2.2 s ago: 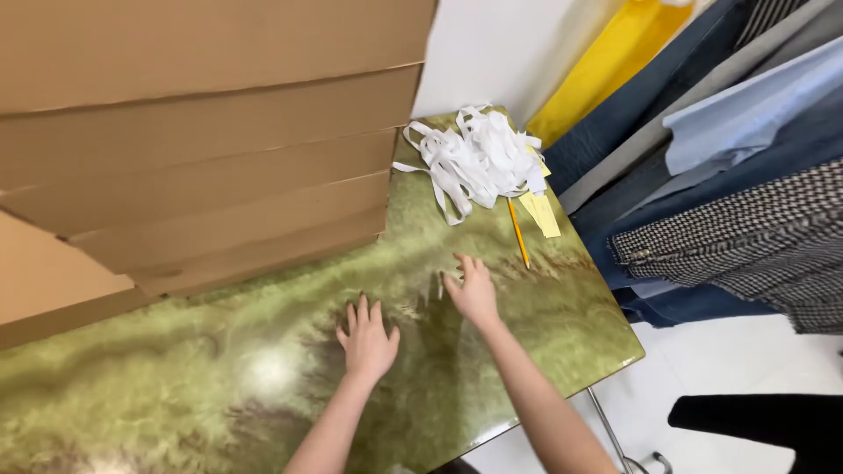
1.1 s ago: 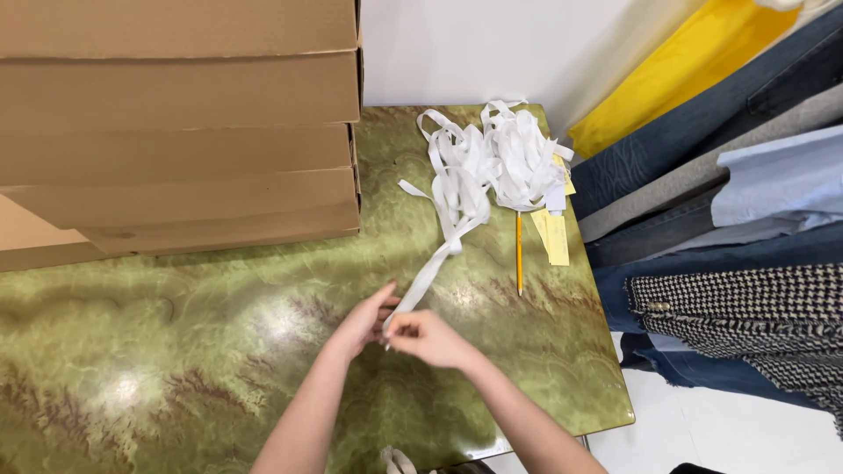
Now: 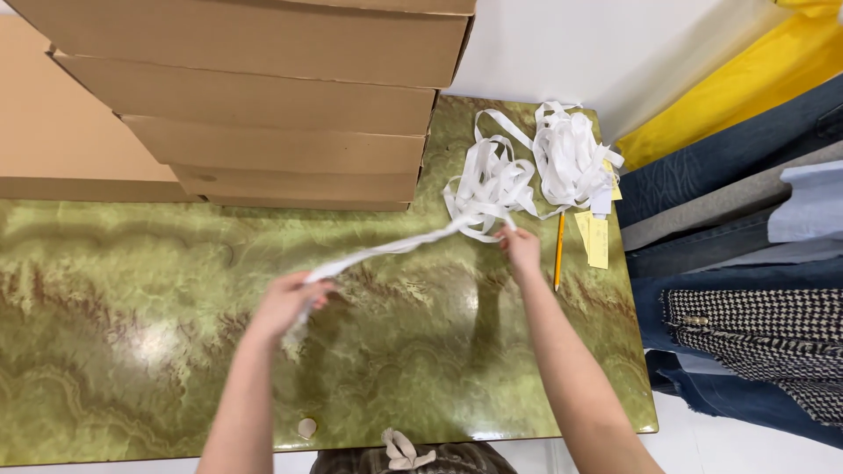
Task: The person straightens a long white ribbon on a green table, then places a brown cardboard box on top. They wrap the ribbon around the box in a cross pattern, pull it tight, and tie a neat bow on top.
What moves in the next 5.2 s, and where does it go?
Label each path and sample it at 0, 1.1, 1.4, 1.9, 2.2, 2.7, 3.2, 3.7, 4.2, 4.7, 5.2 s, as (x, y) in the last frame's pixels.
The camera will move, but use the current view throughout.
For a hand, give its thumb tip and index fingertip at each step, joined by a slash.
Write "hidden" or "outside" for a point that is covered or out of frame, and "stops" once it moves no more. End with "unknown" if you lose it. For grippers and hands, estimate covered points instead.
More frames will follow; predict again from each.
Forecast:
long white ribbon: (389, 248) (342, 249) (360, 262) (323, 292) (317, 293) (336, 282) (335, 286) (320, 301) (319, 313) (299, 336) (306, 339)
pile of white ribbons: (537, 167) (543, 153) (540, 153) (540, 152) (542, 154) (553, 150) (561, 156) stops
left hand: (328, 292)/(328, 285) (391, 253)/(394, 251) (347, 272)/(349, 269) (287, 299)/(281, 288) (389, 273)/(377, 237) (416, 270)/(402, 233) (416, 272)/(402, 236) (389, 271)/(372, 248) (301, 326)/(286, 313) (263, 341)/(251, 342) (236, 358)/(223, 357)
right hand: (502, 231)/(497, 236) (488, 241)/(494, 235) (501, 229)/(504, 219) (455, 221)/(456, 206) (476, 223)/(476, 204) (477, 193)/(484, 174) (498, 185)/(509, 168) (444, 263)/(444, 242) (415, 289)/(417, 286) (465, 279)/(463, 279) (557, 261)/(557, 264)

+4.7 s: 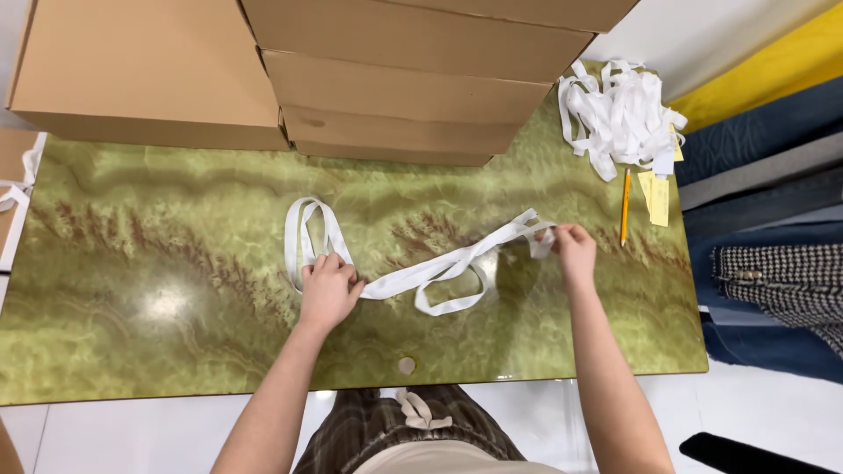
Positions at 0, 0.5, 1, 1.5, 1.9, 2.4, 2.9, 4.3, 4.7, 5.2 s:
long white ribbon: (402, 279) (414, 281) (389, 272) (362, 287) (361, 254) (362, 236) (365, 259) (348, 268) stops
left hand: (360, 285)/(349, 286) (334, 301)/(323, 300) (289, 251)/(291, 255) (144, 213)/(145, 197) (226, 242)/(165, 232) (260, 265)/(244, 239) (211, 254)/(216, 247) (285, 284)/(270, 274) (272, 268)/(270, 274) (266, 283)/(255, 268)
right hand: (551, 230)/(548, 229) (648, 212)/(647, 214) (467, 271)/(494, 262) (485, 270)/(482, 270) (508, 266)/(511, 267) (597, 240)/(596, 247) (552, 268)/(562, 262) unknown

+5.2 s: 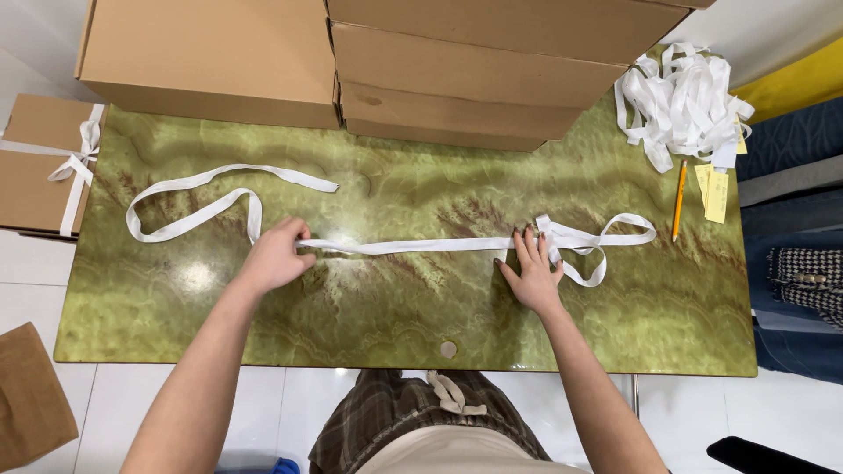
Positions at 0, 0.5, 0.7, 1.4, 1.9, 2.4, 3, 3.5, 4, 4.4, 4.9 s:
long white ribbon: (395, 246) (398, 248) (397, 249) (402, 248) (403, 254) (422, 244) (434, 241) (437, 236) (428, 215) (432, 216) (427, 226)
left hand: (316, 260)/(306, 245) (321, 271)/(320, 269) (319, 278)/(315, 275) (346, 295)/(336, 293) (312, 266)/(310, 261) (281, 236)/(278, 222) (365, 259)/(352, 228) (356, 253)/(335, 225) (341, 222)/(314, 204) (345, 216)/(313, 196) outside
right hand: (498, 262)/(515, 233) (498, 261)/(515, 233) (498, 261)/(515, 233) (497, 261)/(515, 233) (505, 256)/(521, 231) (579, 244)/(593, 230) (614, 243)/(618, 242) (536, 264)/(555, 245) (528, 235)/(547, 218) (547, 228)/(556, 218) (726, 78)/(749, 54)

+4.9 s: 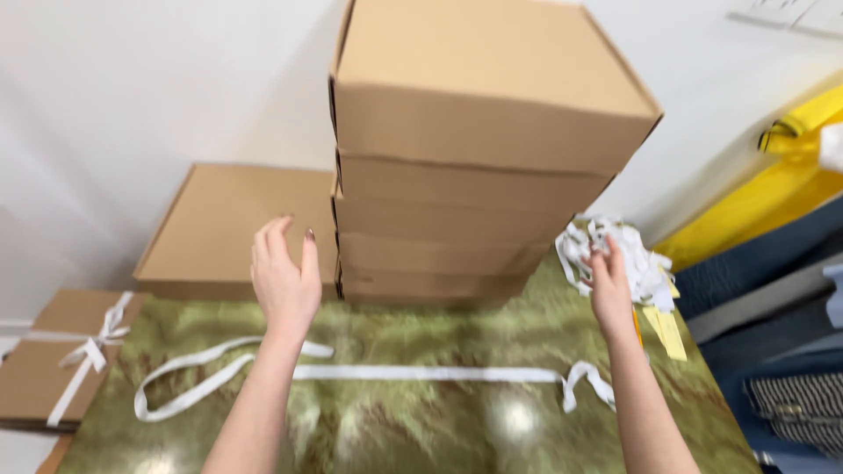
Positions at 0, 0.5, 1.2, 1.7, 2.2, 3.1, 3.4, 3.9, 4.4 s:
long white ribbon: (408, 373) (408, 373) (408, 373) (408, 373) (408, 373) (408, 373) (408, 373) (408, 373) (294, 384)
brown cardboard box: (481, 86) (487, 75) (486, 103) (498, 111) (493, 145) (468, 390) (461, 408) (442, 395) (437, 395)
left hand: (308, 235)/(291, 219) (326, 47)/(295, 52) (319, 87)/(339, 85) (356, 44)/(355, 66) (332, 115)/(332, 105) (350, 425)/(337, 374) (361, 430)/(348, 389) (347, 407)/(337, 382) (307, 397)/(307, 399)
right hand: (596, 255)/(609, 238) (660, 92)/(655, 86) (647, 132)/(638, 132) (661, 81)/(651, 76) (670, 140)/(646, 136) (605, 442)/(613, 396) (586, 435)/(589, 398) (548, 404)/(550, 375) (546, 382)/(552, 366)

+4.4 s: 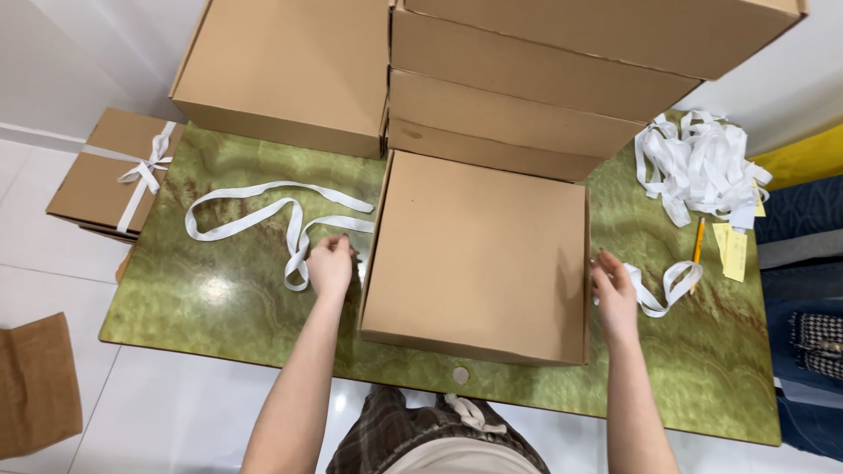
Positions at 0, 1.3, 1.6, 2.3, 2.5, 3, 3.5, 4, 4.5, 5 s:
long white ribbon: (336, 224) (344, 238) (358, 238) (411, 209) (434, 205) (510, 208) (546, 236) (551, 247) (562, 228) (548, 237)
left hand: (347, 238)/(347, 241) (355, 228)/(360, 237) (372, 234)/(375, 242) (374, 231)/(368, 233) (379, 221)/(373, 225) (465, 217)/(482, 189) (611, 202)/(636, 145) (505, 236)/(499, 228) (505, 237)/(499, 247) (513, 240)/(508, 251)
right hand: (592, 266)/(603, 252) (426, 249)/(418, 235) (398, 245)/(389, 241) (463, 202)/(450, 220) (499, 205)/(484, 210) (574, 220)/(572, 224) (630, 239)/(620, 249) (703, 253)/(699, 263) (812, 217)/(805, 217) (729, 240)/(735, 238)

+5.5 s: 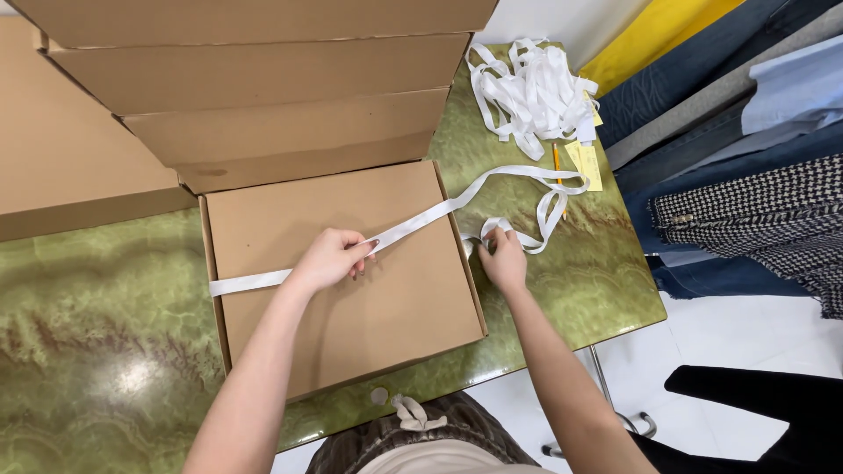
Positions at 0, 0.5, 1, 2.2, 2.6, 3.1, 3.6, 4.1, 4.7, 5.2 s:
long white ribbon: (415, 224) (414, 221) (415, 222) (403, 237) (336, 261) (333, 264) (331, 261) (358, 251) (352, 255) (345, 257)
left hand: (371, 250)/(372, 262) (371, 247)/(374, 258) (374, 247)/(378, 251) (396, 203)/(410, 226) (187, 234)/(223, 234) (18, 278)/(54, 262) (253, 274)/(234, 259) (322, 258)/(317, 255) (304, 261)/(305, 263) (228, 275)/(218, 280)
right hand: (480, 248)/(487, 241) (510, 237)/(510, 240) (514, 227)/(525, 238) (377, 189)/(355, 170) (356, 195)/(348, 170) (413, 246)/(416, 223) (398, 263)/(394, 239) (393, 271)/(393, 243) (392, 274)/(397, 243) (442, 259)/(471, 230)

